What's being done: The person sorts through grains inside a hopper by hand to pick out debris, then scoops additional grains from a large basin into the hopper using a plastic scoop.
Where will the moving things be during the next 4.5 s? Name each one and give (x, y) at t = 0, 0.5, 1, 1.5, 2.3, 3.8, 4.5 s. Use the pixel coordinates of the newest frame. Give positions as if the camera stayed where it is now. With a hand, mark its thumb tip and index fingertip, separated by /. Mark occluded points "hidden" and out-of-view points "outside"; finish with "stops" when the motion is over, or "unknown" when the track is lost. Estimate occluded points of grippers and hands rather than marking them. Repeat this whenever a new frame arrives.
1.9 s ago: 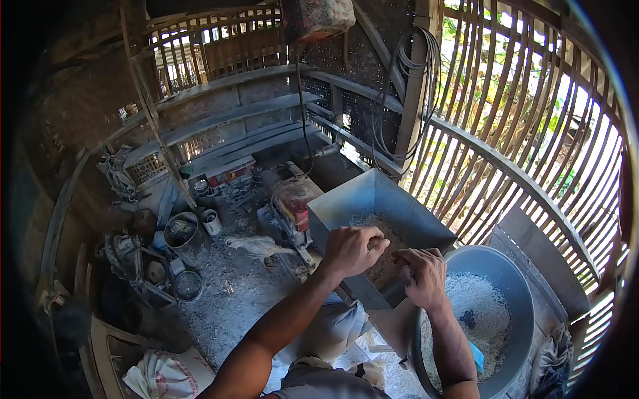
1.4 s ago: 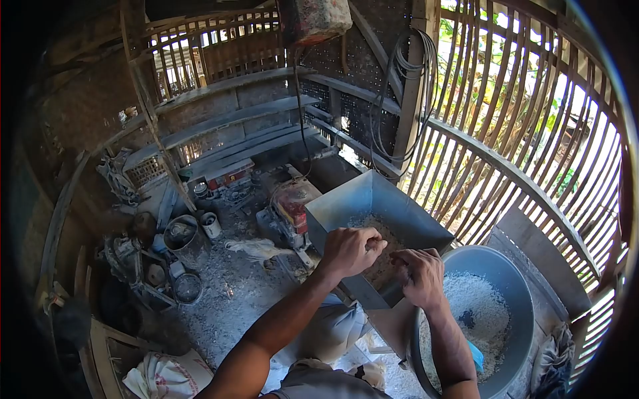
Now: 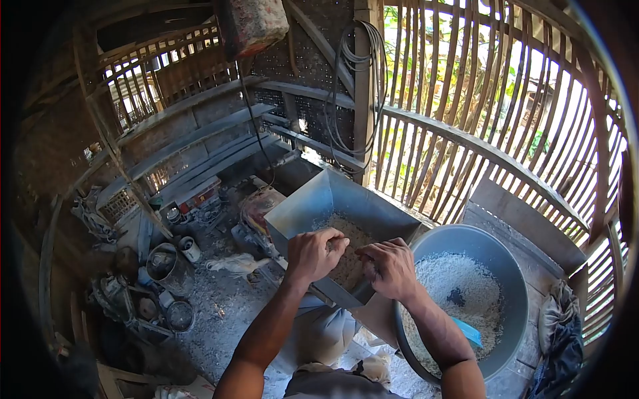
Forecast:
left hand: (347, 239)/(341, 238) (347, 239)/(340, 239) (348, 239)/(341, 238) (347, 240)/(342, 236) (354, 245)/(349, 237) (351, 223)/(348, 216) (343, 225)/(340, 217)
right hand: (367, 265)/(361, 254) (367, 264)/(362, 254) (368, 264)/(362, 253) (367, 264)/(362, 254) (363, 253)/(366, 251) (375, 243)/(373, 228) (373, 250)/(369, 236)

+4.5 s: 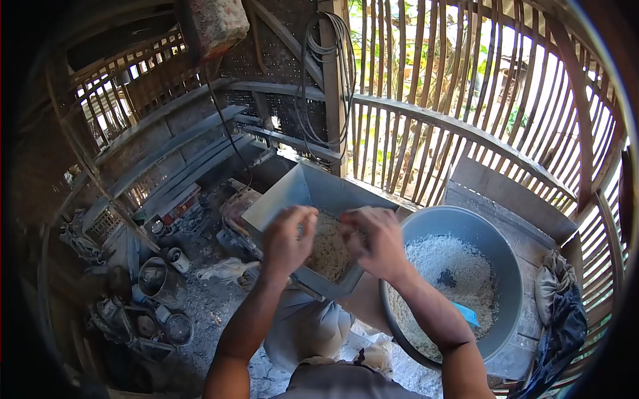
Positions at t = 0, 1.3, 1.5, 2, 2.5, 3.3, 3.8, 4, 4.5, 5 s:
left hand: (318, 219)/(314, 211) (324, 232)/(320, 227) (323, 231)/(319, 227) (324, 230)/(321, 227) (314, 233)/(313, 232) (317, 234)/(318, 227) (317, 234)/(317, 228) (317, 231)/(317, 224) (310, 216)/(307, 212) (318, 227)/(315, 223)
right hand: (351, 241)/(345, 228) (339, 240)/(341, 235) (341, 239)/(340, 235) (342, 239)/(339, 233) (342, 242)/(345, 240) (343, 242)/(337, 235) (342, 242)/(337, 238) (343, 240)/(338, 232) (340, 223)/(343, 218) (338, 234)/(340, 229)

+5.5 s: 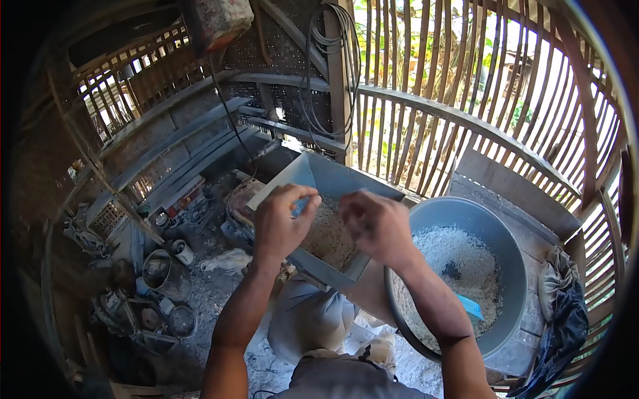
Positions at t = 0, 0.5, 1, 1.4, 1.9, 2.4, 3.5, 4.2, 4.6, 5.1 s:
blue plastic scoop: (470, 307) (470, 307) (470, 307) (470, 307) (470, 307) (476, 294) (483, 294) (437, 277) (468, 266) (434, 169)
left hand: (317, 196)/(315, 192) (325, 216)/(320, 212) (316, 201)/(316, 198) (327, 210)/(323, 200) (433, 287)/(441, 275) (473, 270)/(474, 263) (491, 313)/(489, 310) (452, 305)/(450, 303) (473, 304)/(471, 301) (445, 213)/(444, 210)
right hand: (351, 214)/(347, 205) (356, 240)/(352, 234) (354, 207)/(352, 196) (344, 226)/(344, 217) (437, 289)/(449, 261) (487, 285)/(484, 274) (486, 290)/(483, 294) (460, 279)/(452, 273) (480, 268)/(474, 265) (449, 158)/(438, 156)

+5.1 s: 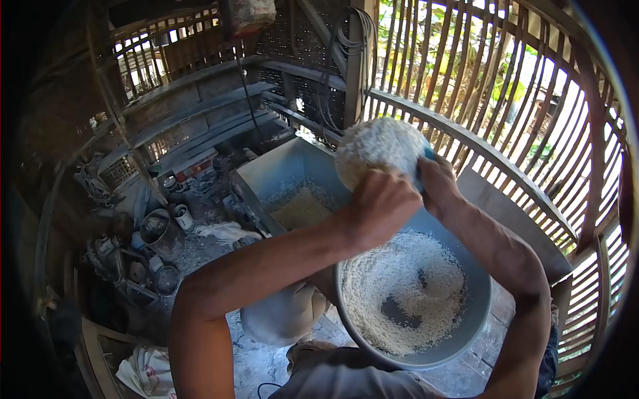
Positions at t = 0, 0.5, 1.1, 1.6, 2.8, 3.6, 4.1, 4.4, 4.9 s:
blue plastic scoop: (384, 158) (300, 154) (423, 182) (426, 265) (409, 193) (319, 169) (462, 248) (392, 250) (451, 253)
left hand: (394, 203)/(394, 200) (338, 185)/(331, 186) (425, 225)/(426, 228) (393, 257)/(391, 255) (348, 148)/(345, 147) (283, 187)/(284, 187) (391, 269)/(411, 252) (382, 238)/(382, 236) (402, 251)/(408, 239)
right hand: (417, 158)/(407, 155) (321, 154)/(314, 139) (441, 181)/(438, 166) (435, 264)/(432, 258) (434, 203)/(430, 199) (338, 169)/(332, 141) (476, 247)/(473, 230) (400, 243)/(390, 229) (460, 260)/(460, 254)

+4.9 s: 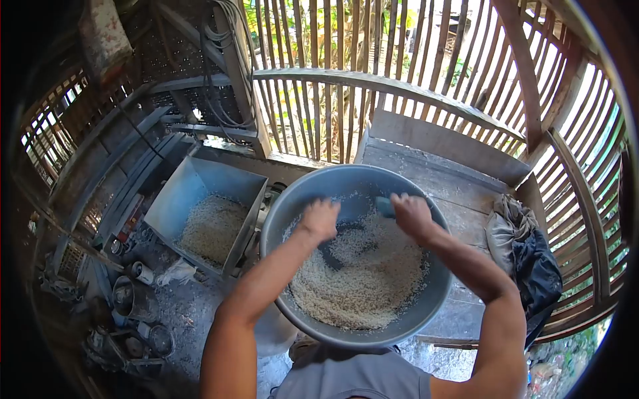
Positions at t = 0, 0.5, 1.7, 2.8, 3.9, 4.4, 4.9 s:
blue plastic scoop: (385, 207) (357, 210) (337, 260) (243, 161) (386, 268) (362, 206) (369, 222)
left hand: (333, 225)/(335, 209) (329, 227)/(329, 223) (314, 223)/(316, 213) (165, 162)/(165, 159) (324, 286)/(321, 283) (306, 242)/(306, 235) (307, 234)/(310, 232)
right hand: (399, 210)/(397, 203) (373, 211)/(369, 199) (355, 246)/(349, 244) (269, 139)/(257, 141) (407, 269)/(392, 249) (376, 203)/(375, 199) (387, 225)/(378, 208)

